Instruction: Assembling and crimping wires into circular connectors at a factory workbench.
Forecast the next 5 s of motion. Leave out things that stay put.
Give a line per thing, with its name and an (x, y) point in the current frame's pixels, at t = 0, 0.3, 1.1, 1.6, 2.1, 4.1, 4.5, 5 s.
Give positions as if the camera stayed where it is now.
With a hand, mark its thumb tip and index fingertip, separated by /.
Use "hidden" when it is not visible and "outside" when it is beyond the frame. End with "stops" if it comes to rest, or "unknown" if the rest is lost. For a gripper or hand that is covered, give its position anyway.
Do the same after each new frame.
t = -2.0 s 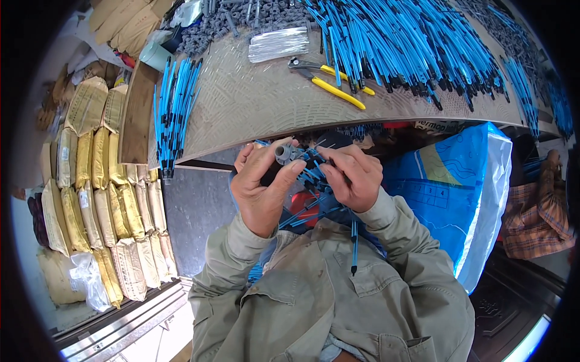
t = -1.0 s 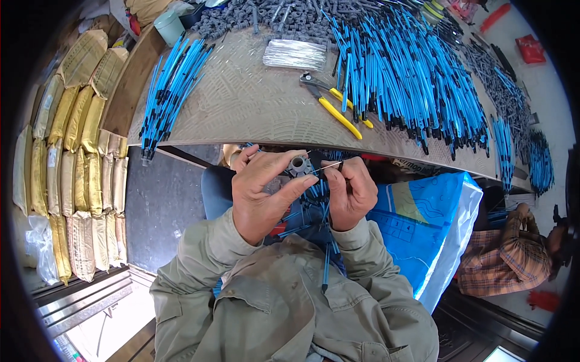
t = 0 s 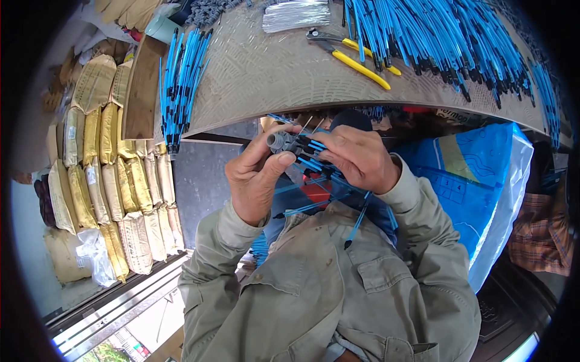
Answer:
blue rib bundle with grey circular hub: (304, 153) (307, 158) (327, 166) (318, 179) (306, 180) (250, 243) (221, 225) (229, 188)
yellow-handled pliers: (351, 55) (351, 55) (351, 55) (351, 55) (351, 55) (351, 55) (351, 55) (340, 44)
left hand: (294, 156)/(293, 131) (301, 165)/(300, 133) (333, 177)/(322, 143) (328, 188)/(316, 154) (286, 200)/(295, 158) (250, 246)/(227, 251) (237, 218)/(221, 215) (245, 181)/(230, 176)
right hand: (325, 155)/(314, 130) (328, 164)/(318, 135) (347, 169)/(344, 146) (341, 187)/(335, 165) (332, 181)/(322, 170) (237, 186)/(235, 191) (249, 182)/(241, 172) (346, 50)/(353, 43)

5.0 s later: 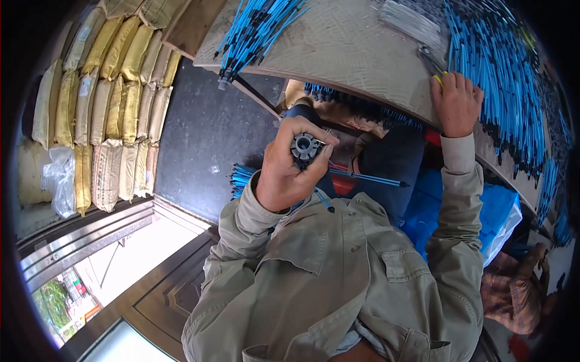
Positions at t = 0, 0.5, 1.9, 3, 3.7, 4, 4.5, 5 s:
blue rib bundle with grey circular hub: (306, 150) (303, 156) (301, 161) (302, 180) (300, 173) (306, 167) (298, 166) (279, 177)
yellow-handled pliers: (439, 74) (401, 145) (369, 136) (371, 191) (363, 177) (367, 164) (353, 128) (354, 142)
left hand: (325, 151)/(319, 139) (320, 147)/(311, 137) (312, 162)/(304, 144) (323, 224)/(337, 167) (329, 212)/(329, 162) (340, 194)/(330, 147) (326, 201)/(314, 121) (312, 174)/(301, 154)
right hand: (438, 80)/(447, 79) (396, 165)/(386, 142) (366, 107)/(371, 109) (420, 225)/(375, 187) (392, 193)/(381, 166) (384, 171)/(384, 152) (332, 160)/(331, 157) (344, 159)/(340, 139)

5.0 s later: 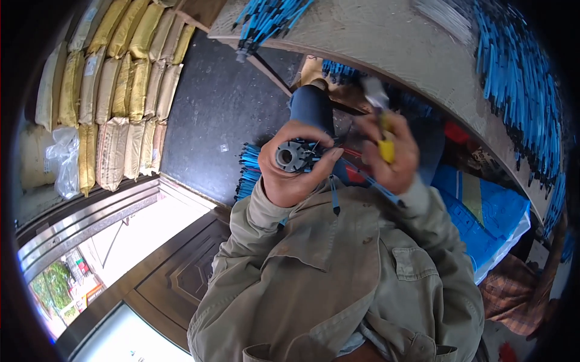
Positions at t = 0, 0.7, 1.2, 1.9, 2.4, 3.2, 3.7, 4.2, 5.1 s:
blue rib bundle with grey circular hub: (299, 157) (309, 162) (300, 161) (300, 153) (309, 157) (304, 148) (300, 145) (301, 145) (315, 143)
yellow-handled pliers: (382, 125) (385, 154) (377, 144) (381, 119) (385, 162) (386, 162) (381, 163) (376, 141) (359, 182)
left hand: (335, 156)/(325, 134) (337, 165)/(328, 145) (333, 168)/(326, 142) (336, 155)/(323, 145) (352, 184)/(337, 130) (336, 192)/(341, 133) (325, 191)/(334, 137) (342, 177)/(332, 124) (329, 196)/(345, 133)
right hand: (369, 142)/(367, 120) (408, 153)/(402, 147) (401, 150)/(400, 140) (366, 97)/(367, 95) (403, 193)/(398, 160) (410, 221)/(383, 164) (417, 198)/(389, 165) (420, 144)/(410, 127) (400, 191)/(390, 219)

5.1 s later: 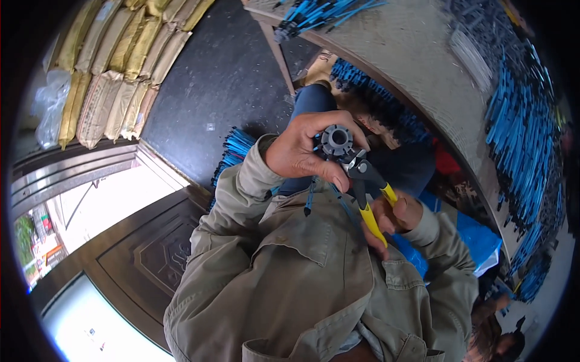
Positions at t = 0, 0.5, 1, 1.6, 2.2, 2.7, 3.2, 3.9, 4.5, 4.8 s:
blue rib bundle with grey circular hub: (334, 147) (324, 144) (324, 149) (319, 140) (346, 152) (347, 132) (286, 146) (320, 160) (327, 165) (331, 161)
yellow-handled pliers: (370, 195) (373, 178) (388, 174) (365, 169) (423, 167) (414, 148) (455, 92) stops
left hand: (339, 203)/(363, 144) (335, 197)/(351, 143) (338, 195)/(345, 145) (344, 183)/(342, 137) (354, 190)/(370, 135) (355, 160)/(367, 122) (189, 103)/(219, 86) (259, 136)/(271, 128) (315, 168)/(326, 156) (308, 162)/(325, 155)
right hand: (400, 209)/(382, 233) (382, 207)/(376, 198) (400, 197)/(401, 182) (376, 186)/(376, 171) (442, 185)/(441, 179) (430, 171)/(430, 163) (383, 135)/(394, 91) (339, 182)/(340, 161) (336, 180)/(343, 163) (342, 177)/(346, 161)

